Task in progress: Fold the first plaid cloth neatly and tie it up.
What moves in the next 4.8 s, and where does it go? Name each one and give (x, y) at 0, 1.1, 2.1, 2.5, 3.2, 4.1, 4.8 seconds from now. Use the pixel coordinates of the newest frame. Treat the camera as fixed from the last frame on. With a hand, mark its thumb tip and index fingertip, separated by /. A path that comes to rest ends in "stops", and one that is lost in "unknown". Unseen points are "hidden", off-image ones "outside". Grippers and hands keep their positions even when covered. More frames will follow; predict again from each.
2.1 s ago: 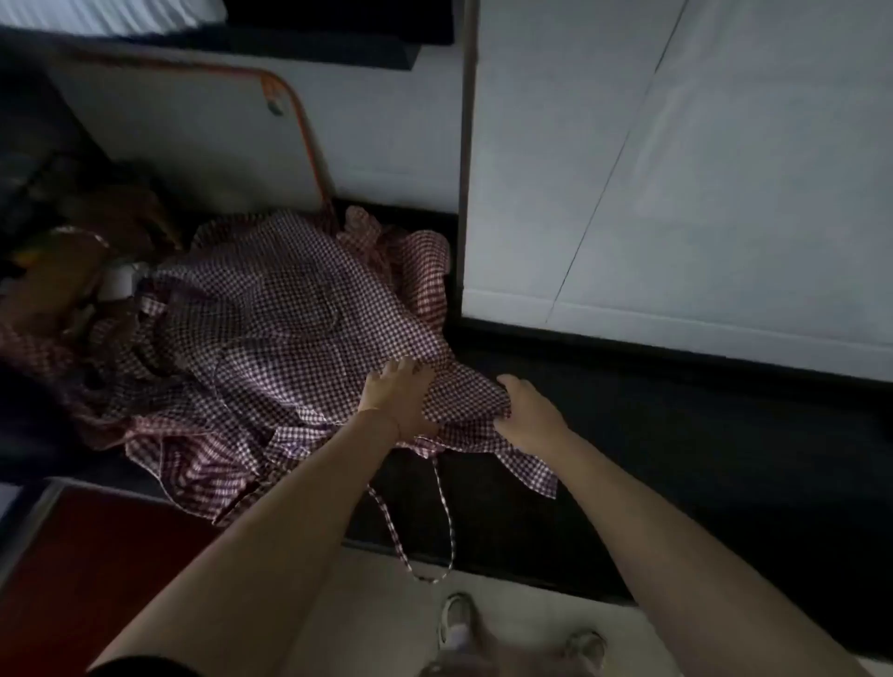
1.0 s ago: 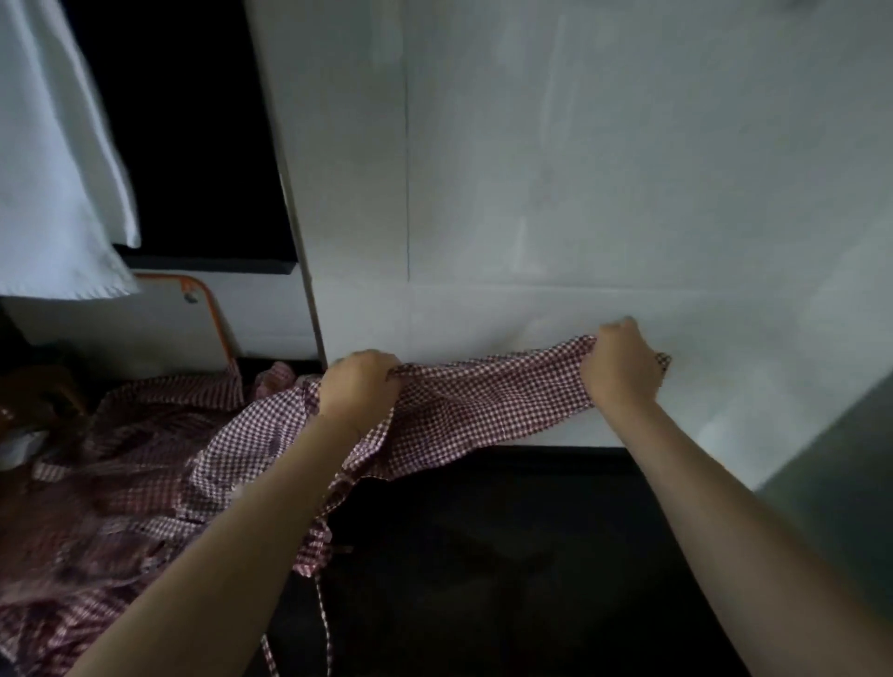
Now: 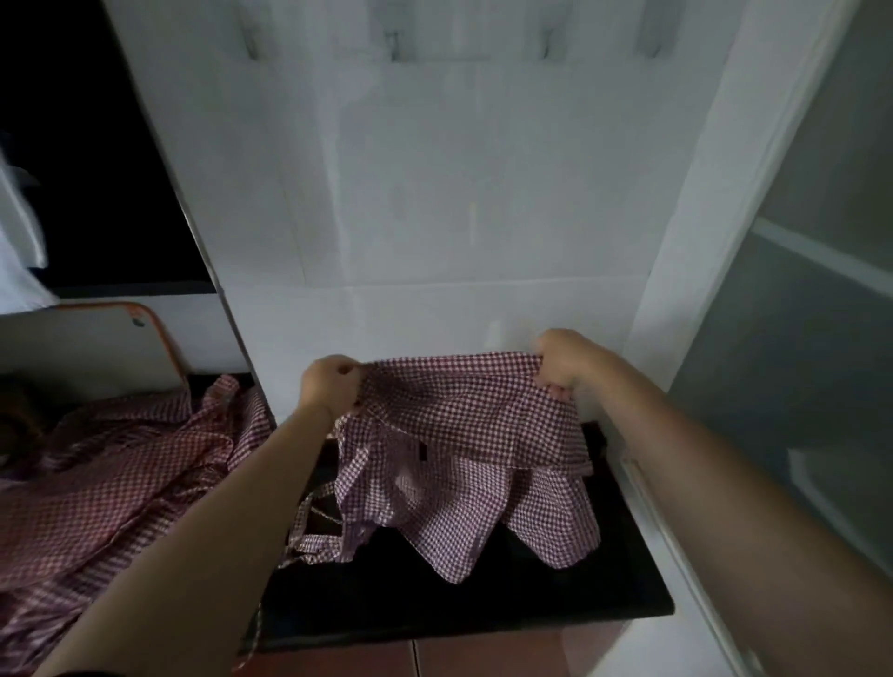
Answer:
purple-and-white plaid apron: (453, 454) (432, 530) (438, 550) (433, 528) (452, 564) (454, 536) (459, 504)
left hand: (359, 372)/(368, 377) (384, 489)/(369, 494) (366, 495)/(370, 471) (349, 464)/(348, 463) (418, 528)/(417, 500) (416, 465)/(413, 464) (461, 531)/(446, 493)
right hand: (540, 377)/(549, 385) (495, 481)/(502, 481) (483, 478)/(483, 470) (497, 443)/(495, 449) (502, 505)/(494, 482) (527, 498)/(524, 492) (501, 509)/(511, 492)

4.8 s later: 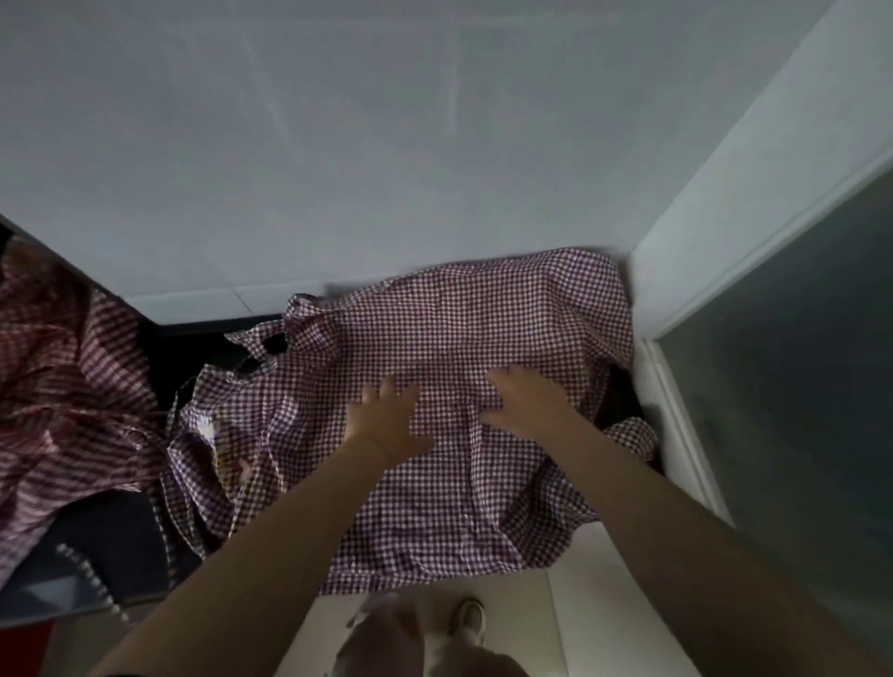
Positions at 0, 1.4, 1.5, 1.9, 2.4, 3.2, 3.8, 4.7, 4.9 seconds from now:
purple-and-white plaid apron: (426, 405) (411, 428) (410, 424) (406, 409) (426, 403) (447, 398) (470, 522) (432, 449) (411, 446)
left hand: (430, 441)/(407, 388) (409, 510)/(402, 517) (409, 486)/(407, 494) (404, 460)/(400, 472) (417, 443)/(402, 410) (311, 326)/(327, 304) (333, 522)/(320, 500) (412, 458)/(402, 384) (367, 466)/(366, 379)
right hand: (482, 413)/(495, 386) (522, 455)/(539, 447) (465, 518)/(495, 481) (492, 476)/(494, 453) (591, 390)/(584, 383) (658, 311)/(664, 302) (681, 473)/(666, 402) (507, 438)/(523, 376) (493, 437)/(498, 383)

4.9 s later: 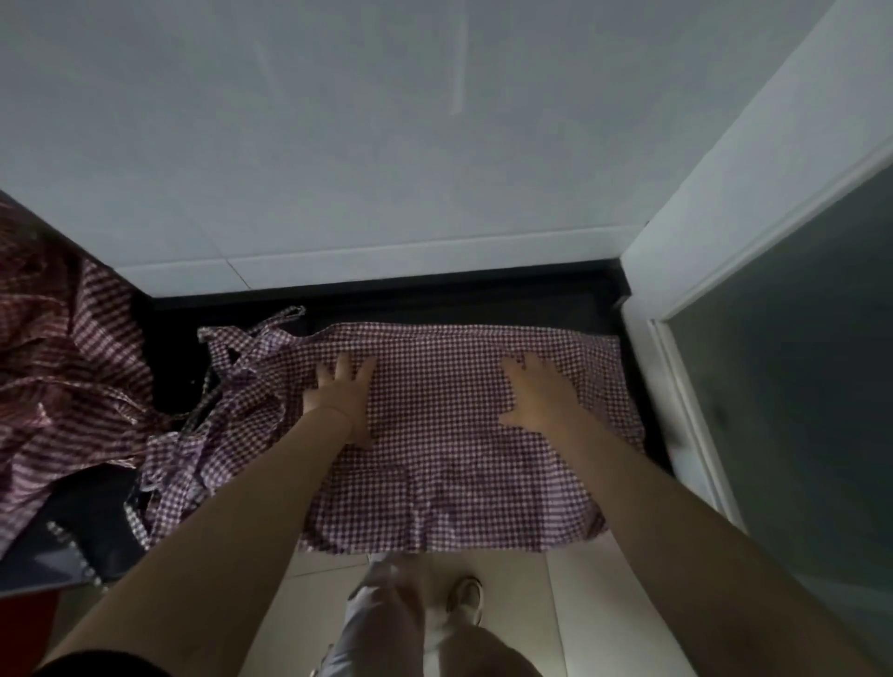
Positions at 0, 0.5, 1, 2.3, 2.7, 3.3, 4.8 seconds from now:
purple-and-white plaid apron: (412, 426) (388, 456) (389, 455) (393, 453) (374, 423) (370, 417) (400, 426)
left hand: (367, 444)/(366, 357) (382, 379)/(379, 345) (378, 366)/(373, 353) (458, 404)/(454, 361) (465, 405)/(429, 336) (507, 426)/(461, 364) (490, 417)/(452, 364)
right hand: (494, 418)/(501, 363) (505, 391)/(514, 360) (495, 368)/(498, 360) (580, 382)/(586, 374) (602, 300)/(601, 302) (561, 365)/(567, 385) (557, 375)/(567, 343)

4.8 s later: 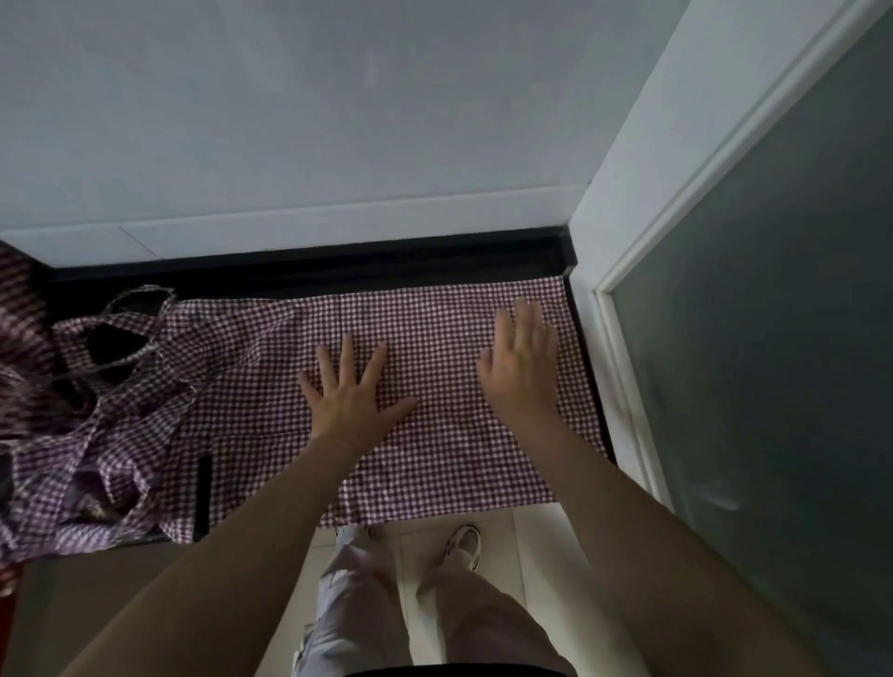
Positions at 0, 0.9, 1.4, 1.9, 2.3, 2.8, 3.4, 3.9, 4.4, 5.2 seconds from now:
purple-and-white plaid apron: (314, 405) (317, 409) (275, 421) (244, 410) (246, 408) (311, 397) (306, 395) (318, 392) stops
left hand: (415, 395)/(379, 340) (251, 351)/(246, 341) (133, 369)/(114, 376) (153, 342)/(155, 352) (46, 282)/(45, 274) (188, 318)/(167, 335) (163, 304)/(172, 305) (166, 320)/(183, 306) (268, 355)/(262, 308) (245, 357)/(247, 326)
right hand: (490, 351)/(503, 317) (335, 386)/(335, 343) (264, 344)/(278, 332) (170, 306)/(182, 319) (173, 310)/(206, 270) (231, 377)/(256, 324) (284, 327)/(309, 299) (308, 291)/(310, 287) (283, 348)/(289, 321) (366, 361)/(375, 316)

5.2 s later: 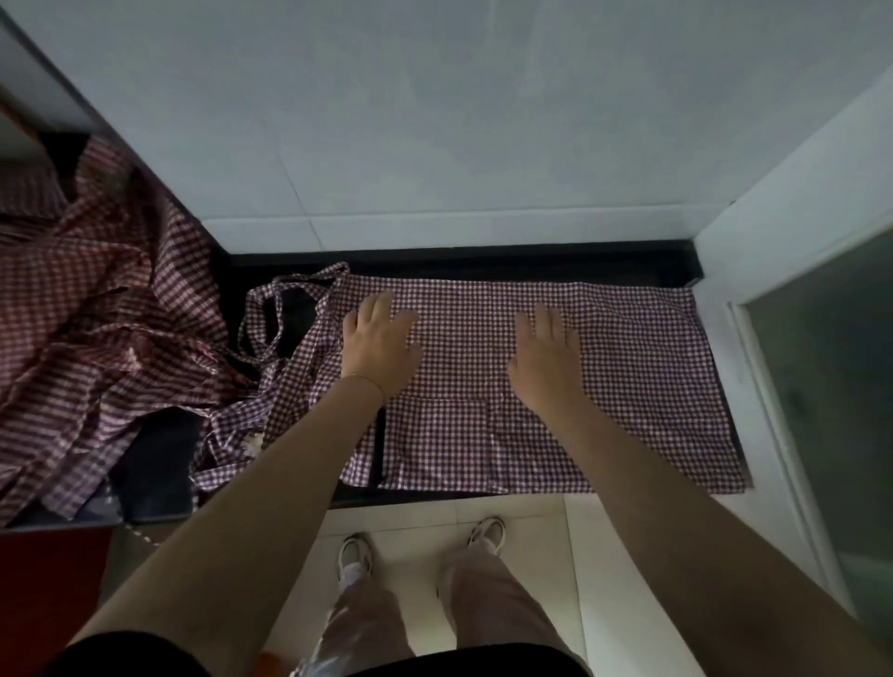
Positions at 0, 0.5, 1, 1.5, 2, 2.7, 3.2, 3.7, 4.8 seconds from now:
purple-and-white plaid apron: (474, 388) (439, 403) (411, 410) (408, 412) (413, 403) (399, 406) (405, 402) (389, 413) (423, 395)
left hand: (416, 346)/(413, 318) (262, 422)/(235, 414) (203, 381)/(211, 390) (282, 487)/(279, 435) (264, 458)/(266, 415) (121, 364)/(151, 403) (172, 366)/(182, 365) (125, 382)/(128, 385) (333, 461)/(333, 399)
right hand: (516, 356)/(523, 314) (307, 446)/(310, 431) (302, 406)/(301, 401) (279, 414)/(283, 428) (317, 443)/(318, 427) (309, 348)/(311, 348) (318, 329)/(329, 355) (316, 371)/(315, 342) (334, 439)/(352, 389)

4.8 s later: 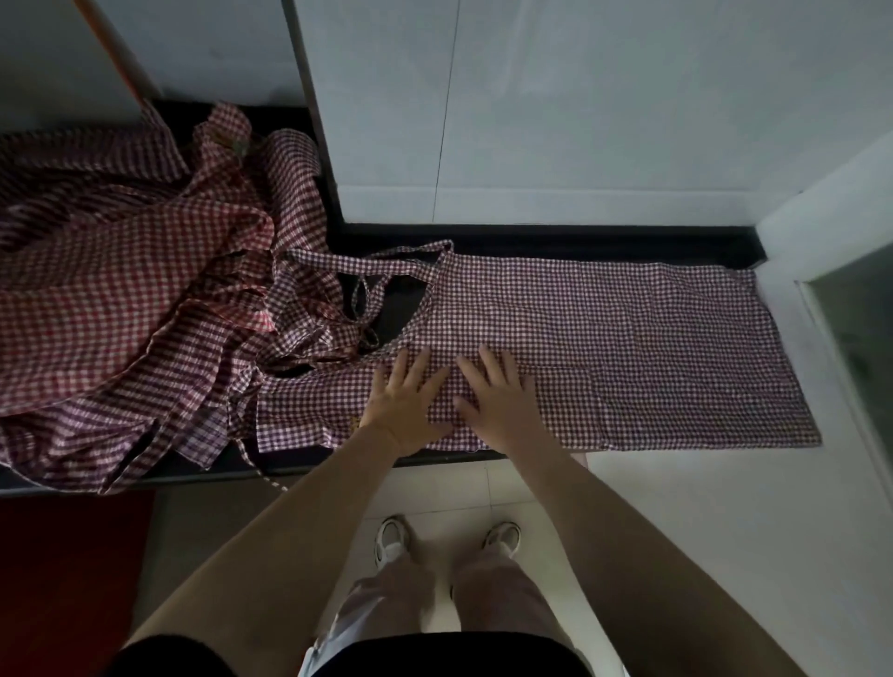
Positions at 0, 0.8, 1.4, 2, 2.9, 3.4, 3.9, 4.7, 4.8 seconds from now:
purple-and-white plaid apron: (537, 356) (534, 361) (555, 365) (547, 357) (535, 331) (529, 325) (531, 327) (537, 321) (541, 324)
left hand: (453, 417)/(446, 361) (526, 324)/(507, 335) (552, 279)/(545, 265) (506, 260)/(499, 266) (519, 364)/(502, 345) (507, 358)/(498, 351) (519, 367)/(502, 353) (609, 355)/(575, 308) (619, 363)/(581, 312)
right hand: (452, 397)/(463, 352) (665, 350)/(676, 336) (664, 282)/(662, 277) (702, 264)/(702, 267) (684, 334)/(689, 338) (696, 339)/(689, 326) (697, 342)/(690, 334) (734, 333)/(747, 310) (689, 326)/(692, 298)

